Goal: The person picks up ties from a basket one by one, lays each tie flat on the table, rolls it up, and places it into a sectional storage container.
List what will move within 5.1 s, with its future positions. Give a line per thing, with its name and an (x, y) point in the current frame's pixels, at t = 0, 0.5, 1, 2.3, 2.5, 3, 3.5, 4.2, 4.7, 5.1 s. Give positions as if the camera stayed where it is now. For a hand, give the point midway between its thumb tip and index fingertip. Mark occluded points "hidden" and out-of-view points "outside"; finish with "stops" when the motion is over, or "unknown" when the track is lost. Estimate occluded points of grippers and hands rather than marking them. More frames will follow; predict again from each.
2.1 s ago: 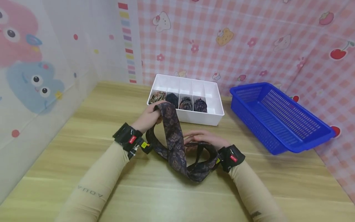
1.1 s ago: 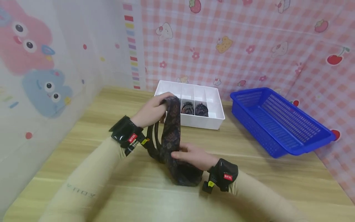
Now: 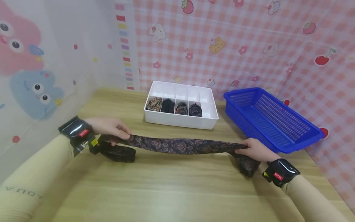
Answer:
dark purple paisley tie: (175, 146) (176, 137) (173, 149) (177, 152) (178, 155) (186, 157) (185, 157) (212, 160) stops
left hand: (129, 141) (107, 133) (102, 135) (93, 147) (99, 146) (107, 143) (105, 139) (130, 131) (126, 144) (123, 147)
right hand: (232, 151) (241, 140) (242, 159) (240, 162) (258, 162) (269, 164) (258, 165) (135, 134) (138, 142) (140, 146)

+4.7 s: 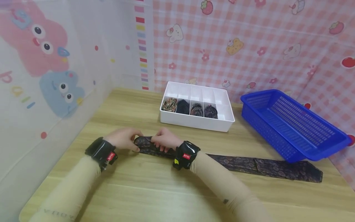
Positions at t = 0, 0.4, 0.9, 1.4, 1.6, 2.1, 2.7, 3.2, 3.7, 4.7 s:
left hand: (142, 143) (139, 145) (145, 138) (155, 148) (153, 150) (152, 149) (168, 142) (164, 150) (164, 151) (158, 150)
right hand: (153, 142) (156, 146) (149, 143) (159, 145) (160, 145) (165, 146) (167, 143) (175, 146) (170, 146) (168, 147)

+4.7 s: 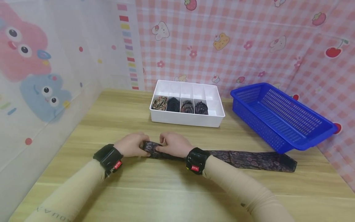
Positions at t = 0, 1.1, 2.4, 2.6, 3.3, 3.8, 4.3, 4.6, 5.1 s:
dark purple paisley tie: (222, 157) (229, 156) (226, 155) (232, 155) (214, 147) (202, 143) (208, 144) (216, 143) (218, 143)
left hand: (149, 149) (165, 150) (167, 134) (178, 136) (166, 142) (159, 144) (166, 131) (179, 131) (185, 138)
right hand: (159, 146) (175, 145) (173, 141) (184, 144) (176, 144) (167, 142) (173, 138) (186, 139) (189, 143)

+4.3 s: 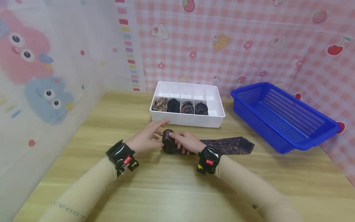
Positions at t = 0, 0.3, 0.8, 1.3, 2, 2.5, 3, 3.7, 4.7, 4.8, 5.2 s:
dark purple paisley tie: (208, 144) (216, 144) (218, 143) (203, 141) (191, 141) (196, 144) (183, 142) (176, 143) (190, 149) (189, 148) (193, 152)
left hand: (166, 132) (179, 132) (185, 138) (163, 132) (186, 128) (194, 136) (173, 132) (176, 132) (192, 139) (192, 138) (193, 143)
right hand: (173, 138) (186, 140) (190, 144) (177, 142) (193, 136) (199, 139) (190, 138) (183, 143) (198, 145) (197, 145) (200, 149)

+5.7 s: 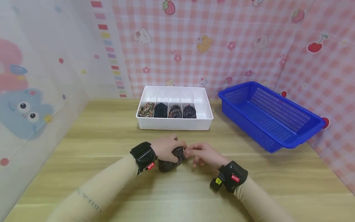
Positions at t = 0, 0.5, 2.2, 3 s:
dark purple paisley tie: (171, 160) (187, 116) (201, 114) (201, 114)
left hand: (181, 153) (193, 110) (136, 109) (134, 116)
right hand: (185, 151) (198, 142) unknown

